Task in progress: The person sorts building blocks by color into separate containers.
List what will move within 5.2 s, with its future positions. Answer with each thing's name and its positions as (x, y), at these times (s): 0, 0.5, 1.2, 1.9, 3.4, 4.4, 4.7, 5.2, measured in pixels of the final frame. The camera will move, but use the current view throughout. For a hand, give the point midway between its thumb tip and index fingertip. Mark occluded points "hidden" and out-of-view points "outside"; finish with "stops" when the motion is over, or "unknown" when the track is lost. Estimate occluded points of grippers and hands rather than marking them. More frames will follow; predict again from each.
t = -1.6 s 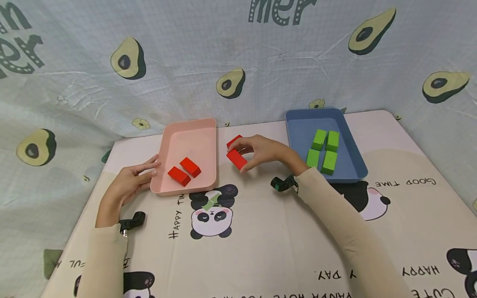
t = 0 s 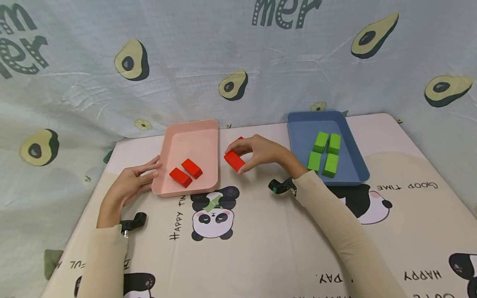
red block: (235, 161) (234, 159) (232, 157) (228, 158) (220, 158) (215, 159) (213, 158) (209, 157)
right hand: (229, 164) (228, 163) (226, 161) (221, 161) (214, 161) (209, 162) (207, 161) (202, 161)

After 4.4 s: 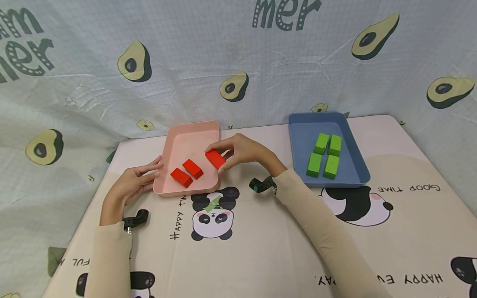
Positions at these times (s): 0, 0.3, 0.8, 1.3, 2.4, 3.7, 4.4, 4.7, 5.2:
red block: (215, 159) (214, 158) (210, 158) (203, 157) (200, 149) (198, 150) (198, 154) (198, 156) (203, 162)
right hand: (209, 162) (208, 162) (203, 161) (196, 160) (193, 152) (191, 154) stops

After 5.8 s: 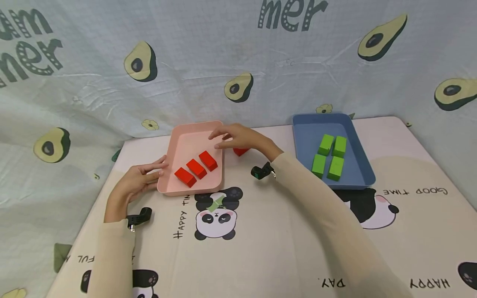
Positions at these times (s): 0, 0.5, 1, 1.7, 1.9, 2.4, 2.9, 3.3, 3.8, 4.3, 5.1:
right hand: (210, 144) (227, 138) (239, 140) (239, 146) (239, 147) (238, 149) (237, 152) stops

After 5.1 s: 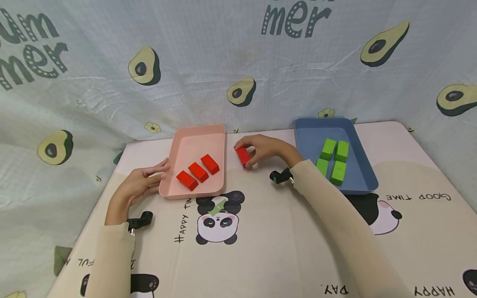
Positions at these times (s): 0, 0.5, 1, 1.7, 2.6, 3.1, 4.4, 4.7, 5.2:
red block: (244, 156) (243, 154) (245, 152) (241, 157) (241, 160) (242, 161) (239, 161) stops
right hand: (238, 158) (237, 157) (235, 155) (231, 163) (230, 166) (231, 166) (228, 167) stops

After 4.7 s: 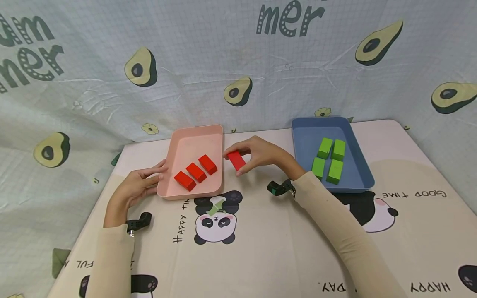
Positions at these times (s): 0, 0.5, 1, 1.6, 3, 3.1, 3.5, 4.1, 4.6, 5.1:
red block: (236, 160) (234, 161) (231, 160) (227, 160) (216, 168) (216, 168) (213, 169) (210, 172) (207, 177) (201, 176)
red block: (196, 172) (196, 172) (196, 172) (196, 172) (196, 172) (196, 172) (196, 172) (196, 172) (196, 172) (186, 168)
right hand: (226, 165) (224, 166) (223, 163) (218, 163) (211, 169) (211, 170) (208, 170) (204, 175) (201, 179) (198, 177)

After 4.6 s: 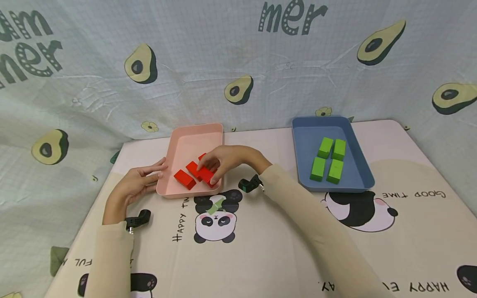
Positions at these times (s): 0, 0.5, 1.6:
red block: (207, 176) (201, 174) (197, 174)
red block: (193, 170) (186, 167) (183, 167)

